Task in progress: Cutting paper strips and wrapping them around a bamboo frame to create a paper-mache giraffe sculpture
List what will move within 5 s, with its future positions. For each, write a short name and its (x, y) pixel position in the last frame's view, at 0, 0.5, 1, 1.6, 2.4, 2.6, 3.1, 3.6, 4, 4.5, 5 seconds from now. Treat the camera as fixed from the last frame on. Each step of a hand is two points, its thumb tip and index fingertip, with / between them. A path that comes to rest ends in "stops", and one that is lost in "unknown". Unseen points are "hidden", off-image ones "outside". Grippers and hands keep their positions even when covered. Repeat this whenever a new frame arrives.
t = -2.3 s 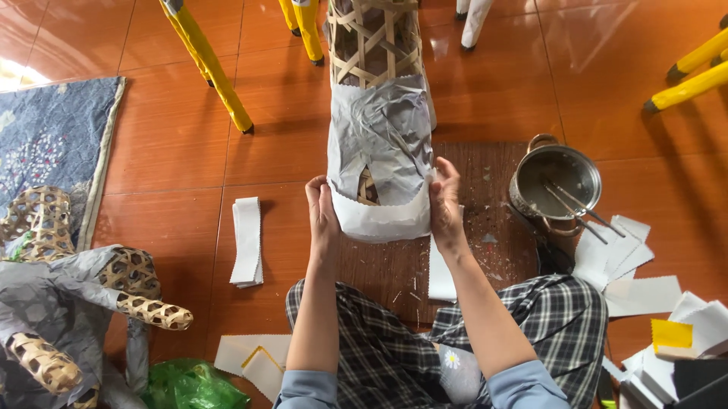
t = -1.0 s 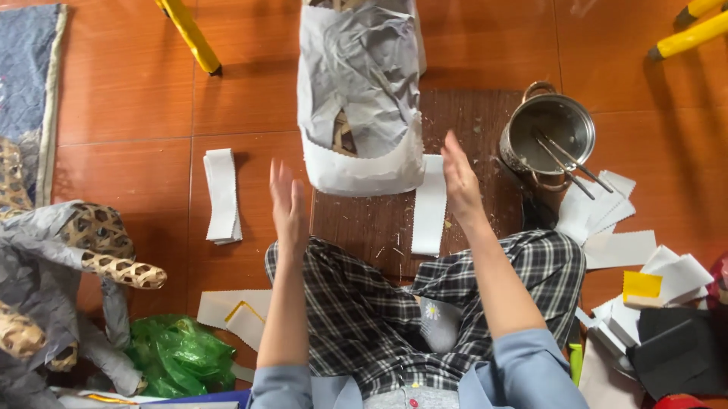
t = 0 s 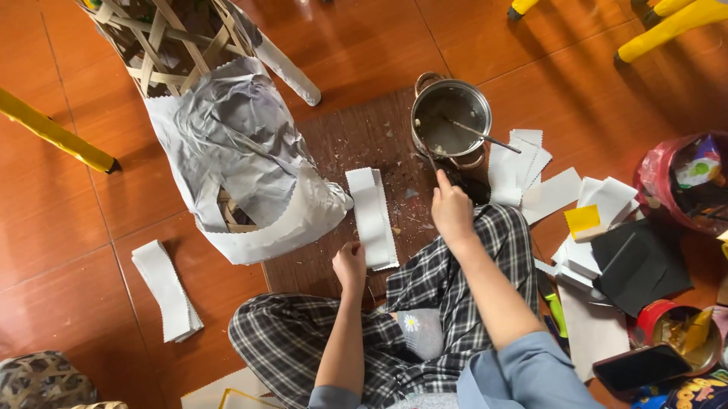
dark glue stick with white tip: (430, 155) (423, 154) (385, 204) (380, 203) (378, 198) (414, 238) (413, 252) (369, 178) (374, 171) (388, 152) (469, 154)
white serrated paper strip: (370, 217) (370, 217) (369, 213) (364, 209) (356, 188) (358, 192) (361, 196) (362, 196) (366, 192) (364, 194) (357, 202)
left hand: (361, 247)/(361, 247) (367, 244)/(363, 243) (362, 241)/(361, 240) (372, 241)/(365, 242) (363, 247)/(371, 227) (364, 247)/(372, 228) (371, 248)/(374, 229) (393, 259)/(377, 238) (396, 260)/(377, 236) (389, 255)/(376, 235) (360, 239)/(362, 238)
right hand: (436, 193)/(437, 172) (428, 187)/(424, 174) (412, 227)/(398, 217) (406, 231)/(393, 212) (404, 220)/(389, 207) (440, 256)/(426, 250) (440, 275)/(427, 260) (388, 202)/(382, 190) (391, 195)/(384, 183) (403, 179)/(395, 174) (439, 169)/(428, 159)

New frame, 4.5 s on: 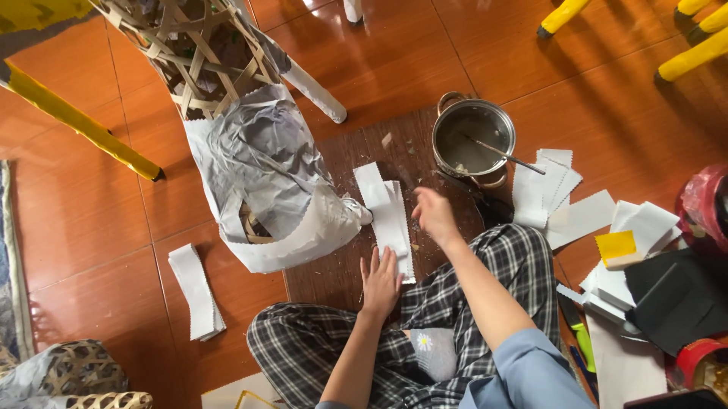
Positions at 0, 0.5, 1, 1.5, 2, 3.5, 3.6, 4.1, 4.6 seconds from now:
dark glue stick with white tip: (406, 172) (486, 177) stops
white serrated paper strip: (381, 211) (376, 217) (335, 282) (278, 245) (282, 223) (298, 218) (296, 220) (296, 218) (283, 219)
left hand: (405, 273)/(394, 252) (376, 256)/(378, 254) (276, 333)/(274, 330) (145, 303)/(173, 300) (172, 246)/(195, 251) (212, 228)/(227, 238) (214, 228)/(231, 238) (223, 235)/(222, 221) (195, 267)/(197, 231)
right hand: (421, 198)/(414, 192) (457, 189)/(446, 179) (378, 260)/(375, 259) (341, 212)/(345, 236) (312, 203)/(334, 256) (324, 209)/(336, 236) (305, 212)/(320, 240) (315, 210)/(317, 179) (330, 242)/(320, 188)

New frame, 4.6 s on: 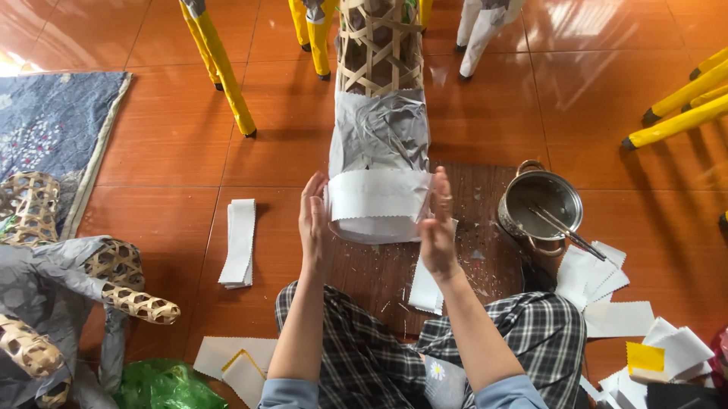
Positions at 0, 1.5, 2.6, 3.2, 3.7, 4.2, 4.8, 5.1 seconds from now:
dark glue stick with white tip: (565, 233) (504, 233) (331, 267) (328, 255) (346, 264) (477, 199) (483, 192) (463, 157)
white serrated paper strip: (379, 194) (382, 176) (388, 179) (385, 182) (384, 183) (383, 186) (381, 188) (380, 193)
left hand: (314, 195)/(318, 171) (325, 270)/(327, 264) (318, 196)/(313, 213) (314, 191)/(321, 186) (318, 185)/(326, 189) (326, 181)/(332, 186) stops
right hand: (432, 218)/(438, 174) (500, 249)/(485, 249) (353, 287)/(340, 283) (346, 273)/(335, 266) (372, 295)/(355, 289) (465, 245)/(454, 232) (464, 226)/(455, 223) (440, 179)/(436, 185)

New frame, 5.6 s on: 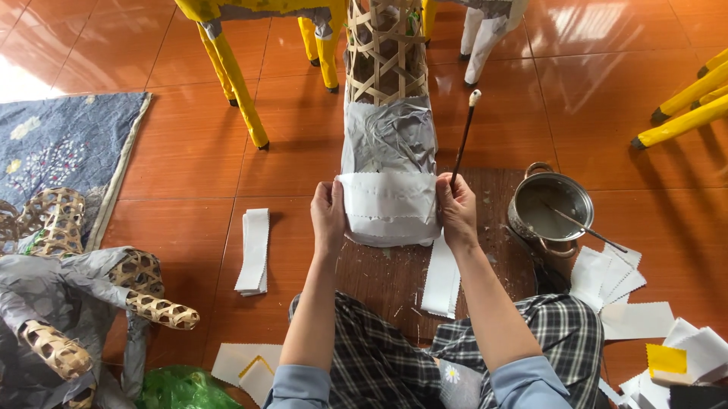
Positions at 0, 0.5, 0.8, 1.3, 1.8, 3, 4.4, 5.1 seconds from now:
dark glue stick with white tip: (462, 148) (447, 147) (470, 151) (450, 193) (478, 232) (569, 221) (475, 237) (456, 313)
left hand: (333, 181)/(341, 190) (341, 189)/(342, 180) (321, 194)/(324, 176) (333, 202)/(341, 182) (366, 272)/(361, 265) (431, 292)/(421, 284) (430, 292)/(432, 283) (433, 290)/(438, 292)
right hand: (439, 175)/(436, 183) (430, 176)/(431, 181) (448, 185)/(446, 180) (428, 205)/(428, 187) (483, 261)/(489, 245) (581, 232)/(580, 232) (491, 272)/(486, 260) (476, 359)/(463, 338)

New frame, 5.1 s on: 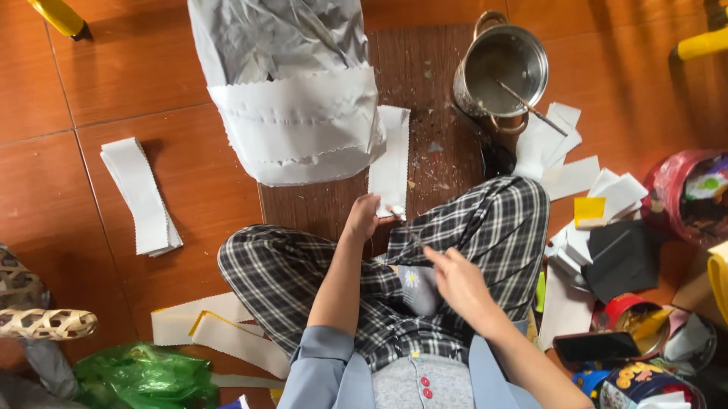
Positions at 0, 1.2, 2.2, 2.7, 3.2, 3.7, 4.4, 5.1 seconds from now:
dark glue stick with white tip: (416, 236) (419, 142) (532, 123) (532, 123) (532, 123) (532, 123) (532, 123) (513, 104)
white serrated paper strip: (389, 161) (386, 164) (336, 143) (293, 88) (301, 88) (297, 85) (295, 83) (283, 91)
left hand: (381, 196)/(386, 196) (379, 219)/(380, 216) (216, 202)/(209, 193) (187, 150)/(172, 92) (215, 131)/(209, 84) (218, 127)/(220, 83) (215, 117)/(204, 69) (387, 203)/(360, 195)
right hand: (438, 270)/(423, 251) (422, 182)/(414, 162) (435, 128)/(428, 124) (396, 57)/(388, 112) (378, 71)/(373, 116) (366, 54)/(342, 37) (371, 97)/(355, 43) (512, 153)/(512, 135)

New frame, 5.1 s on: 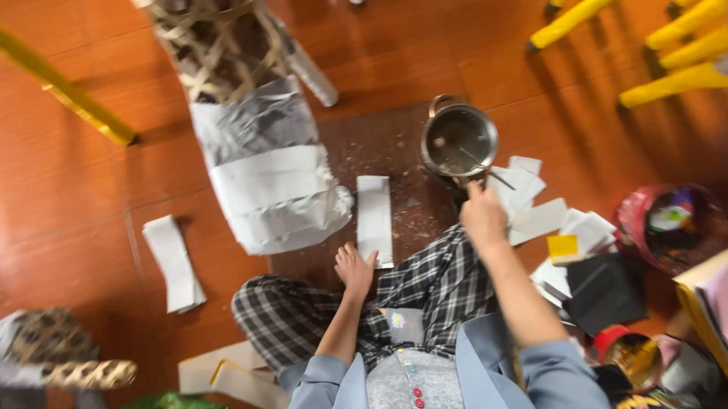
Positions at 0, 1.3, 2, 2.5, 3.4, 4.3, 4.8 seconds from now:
dark glue stick with white tip: (457, 168) (382, 202) (392, 276) (374, 196) (432, 170) (456, 191) (456, 191)
white serrated paper strip: (374, 219) (372, 215) (373, 216) (371, 218) (370, 219) (355, 288) (226, 156)
left hand: (375, 251)/(351, 246) (370, 242)/(370, 242) (365, 246)/(367, 242) (367, 246)/(368, 243) (363, 247)/(367, 240) (336, 278)/(335, 273) (124, 170)/(151, 181)
right hand: (469, 204)/(467, 189) (406, 234)/(396, 218) (418, 305)/(408, 294) (394, 225)/(384, 210) (438, 215)/(430, 193) (360, 271)/(353, 267) (310, 116)/(305, 126)

